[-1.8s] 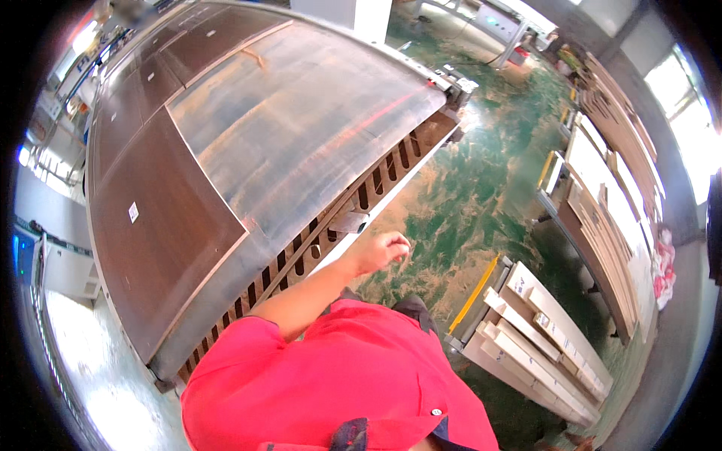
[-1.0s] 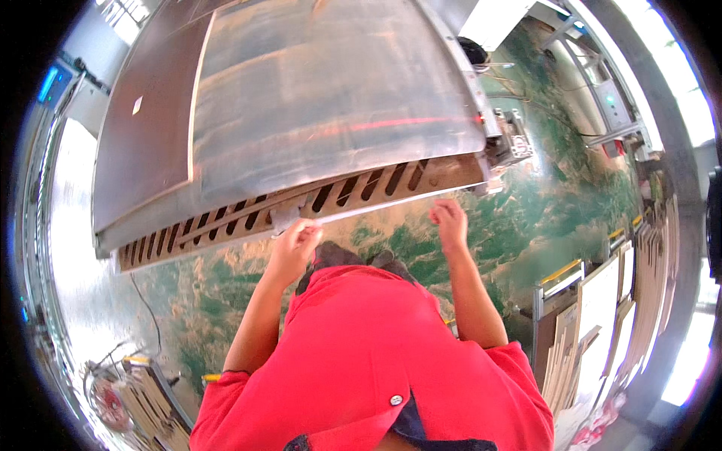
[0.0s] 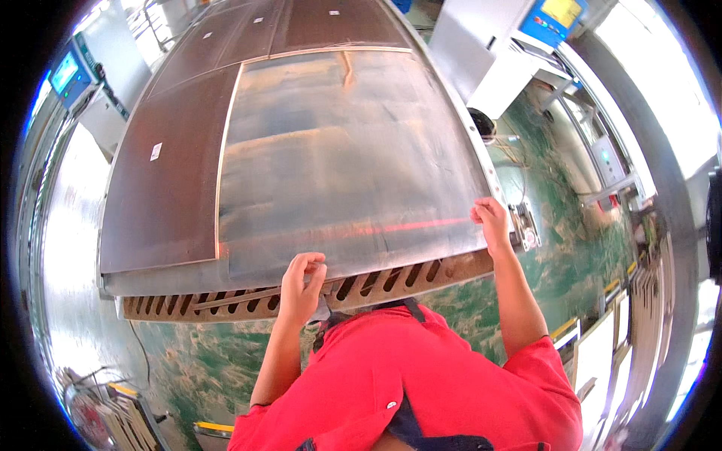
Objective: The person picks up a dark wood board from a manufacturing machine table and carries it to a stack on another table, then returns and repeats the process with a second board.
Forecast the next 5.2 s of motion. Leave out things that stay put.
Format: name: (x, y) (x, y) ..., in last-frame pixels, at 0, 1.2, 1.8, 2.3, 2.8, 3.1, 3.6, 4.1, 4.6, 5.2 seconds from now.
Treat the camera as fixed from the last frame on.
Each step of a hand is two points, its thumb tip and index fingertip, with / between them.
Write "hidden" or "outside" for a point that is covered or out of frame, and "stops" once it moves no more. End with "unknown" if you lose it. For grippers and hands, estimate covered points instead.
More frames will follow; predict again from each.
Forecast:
dark wood board with white label and scuff mark: (167, 163) (167, 163) (167, 163) (167, 163) (167, 163) (167, 163) (167, 163) (170, 171) (185, 184) (194, 199)
thin wood offcut strip: hidden (336, 48) (410, 57) hidden hidden hidden hidden hidden hidden hidden
left hand: (322, 268)/(320, 258) (333, 280)/(309, 268) (326, 280)/(306, 269) (317, 278)/(302, 264) (275, 318)/(254, 306) (193, 316)/(178, 313) (119, 259)/(109, 262) (115, 256)/(107, 257) (130, 284)/(127, 285) (148, 305)/(139, 310)
right hand: (478, 206)/(475, 202) (351, 48)/(346, 40) (424, 64)/(427, 65) (526, 189)/(529, 184) (384, 228)/(378, 205) (314, 273)/(304, 247) (226, 261)/(223, 229) (218, 259)/(221, 235) (274, 246)/(286, 222) (301, 256)/(317, 241)

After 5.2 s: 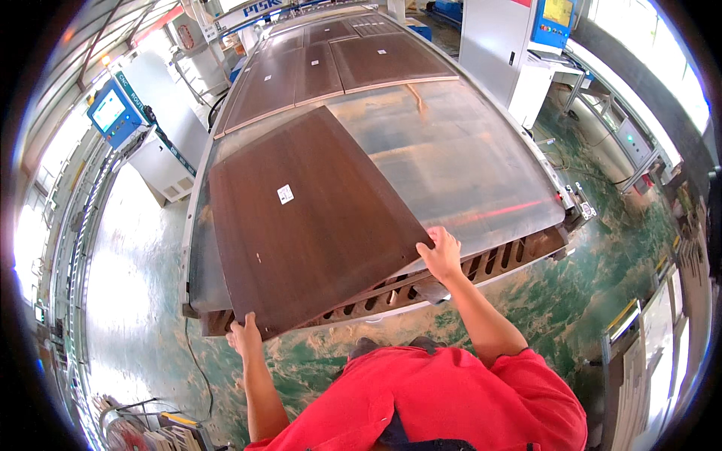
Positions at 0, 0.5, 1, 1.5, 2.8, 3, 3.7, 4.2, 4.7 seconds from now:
dark wood board with white label and scuff mark: (302, 214) (403, 253) (429, 249) (422, 240) (424, 257) (426, 257) (430, 254) (433, 247) (435, 240)
left hand: (252, 315)/(236, 323) (326, 368)/(308, 371) (329, 342)/(322, 345) (333, 341)/(332, 342) (331, 337)/(341, 342) (332, 334)/(341, 340) (338, 331)/(346, 339) (339, 325)/(342, 329) (339, 318)/(345, 322)
right hand: (423, 247)/(434, 233) (538, 310)/(539, 306) (541, 297)/(538, 309) (533, 300)/(523, 310) (536, 306)/(526, 311) (536, 308)/(525, 312) (537, 306)/(527, 311) (540, 301)/(529, 305) (540, 298)/(530, 303)

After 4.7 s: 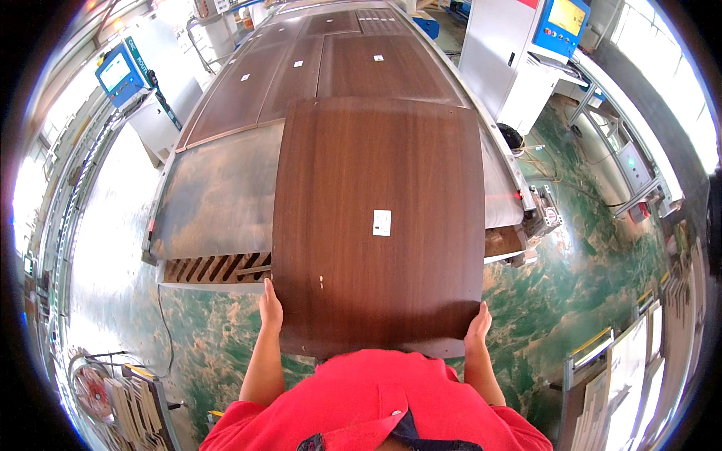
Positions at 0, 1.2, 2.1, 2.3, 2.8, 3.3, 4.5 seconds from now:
dark wood board with white label and scuff mark: (379, 222) (389, 225) (395, 238) (396, 243) (396, 266) (400, 256) (420, 203)
left hand: (266, 281)/(277, 288) (275, 305)/(278, 306) (277, 312)/(280, 312) (277, 314)/(280, 315) (277, 325)/(281, 331) (285, 317)/(291, 327) (334, 344)/(311, 311)
right hand: (485, 302)/(474, 306) (486, 313)/(476, 314) (488, 330)/(478, 330) (488, 337)/(478, 337) (492, 356)/(482, 355) (517, 325)/(508, 329) (515, 316)/(527, 279)

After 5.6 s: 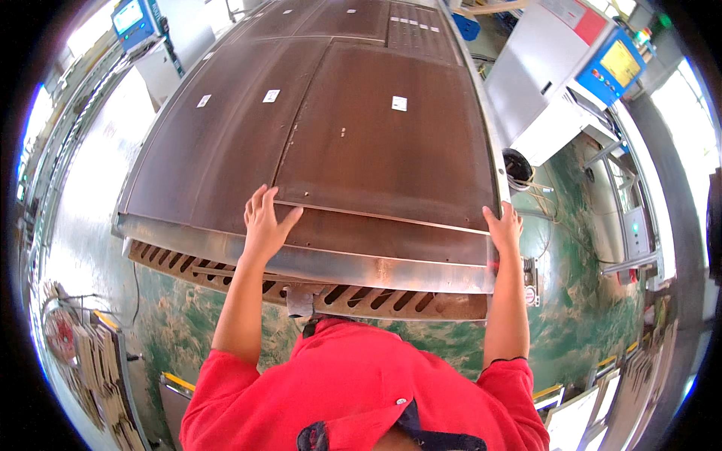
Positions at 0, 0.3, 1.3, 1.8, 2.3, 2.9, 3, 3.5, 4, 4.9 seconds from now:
dark wood board with white label and scuff mark: (389, 124) (385, 122) (375, 131) (377, 133) (409, 142) (407, 142) (406, 141) (407, 145) (395, 158) (397, 186)
dark wood board with white label: (381, 235) (381, 235) (381, 235) (381, 235) (381, 235) (381, 235) (381, 235) (381, 235) (393, 263) (371, 307)
left hand: (298, 212)/(274, 189) (300, 184)/(279, 171) (288, 211)/(269, 199) (279, 247)/(259, 227) (289, 233)/(273, 210) (283, 225)/(264, 210) (282, 223)/(264, 208) (286, 223)/(267, 209) (277, 242)/(265, 231) (270, 269)/(276, 269)
right hand: (486, 211)/(504, 202) (480, 204)/(497, 196) (478, 217)/(496, 209) (463, 265)/(493, 234) (475, 266)/(497, 245) (462, 253)/(494, 241) (464, 250)/(492, 242) (470, 251)/(491, 246) (474, 268)/(485, 261) (423, 310)/(422, 314)

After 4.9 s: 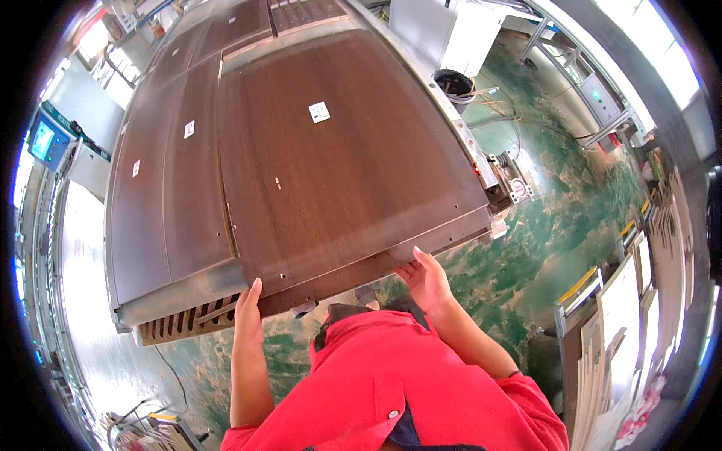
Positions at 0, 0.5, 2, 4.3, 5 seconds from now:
dark wood board with white label and scuff mark: (333, 144) (352, 177) hidden hidden hidden
dark wood board with white label: (367, 271) (364, 287) hidden hidden hidden
left hand: (256, 282)/(264, 280) (261, 303)/(275, 297) (344, 356)/(345, 350) outside outside
right hand: (417, 250)/(419, 254) (414, 274)/(414, 272) (320, 442)/(319, 439) outside outside

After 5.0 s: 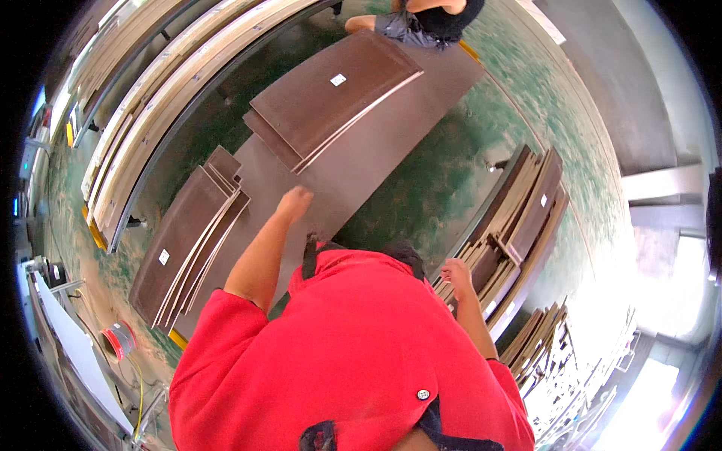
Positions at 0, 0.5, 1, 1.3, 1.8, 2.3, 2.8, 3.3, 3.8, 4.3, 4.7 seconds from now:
bunch of long dark wood panels with drilled holes: (333, 90) (333, 90) (333, 90) (331, 100) (334, 99) (357, 117) (375, 134) (388, 141) (393, 152) stops
left hand: (309, 198)/(306, 198) (307, 214)/(301, 226) (273, 164)/(257, 190) (275, 139)/(264, 162) (280, 142)/(267, 164) (309, 167)/(295, 188) (317, 185)/(310, 205) (335, 199)/(328, 214) (345, 215)/(338, 231) (341, 209)/(335, 224) (340, 201)/(340, 215)
right hand: (447, 264)/(444, 261) (449, 109)/(448, 112) (401, 57)/(415, 54) (396, 56)/(406, 53) (398, 55)/(405, 53) (422, 71)/(434, 73) (443, 88)/(450, 92) (454, 93)/(456, 95) (458, 99)/(461, 101) (453, 105)/(457, 109) (450, 107)/(457, 105)

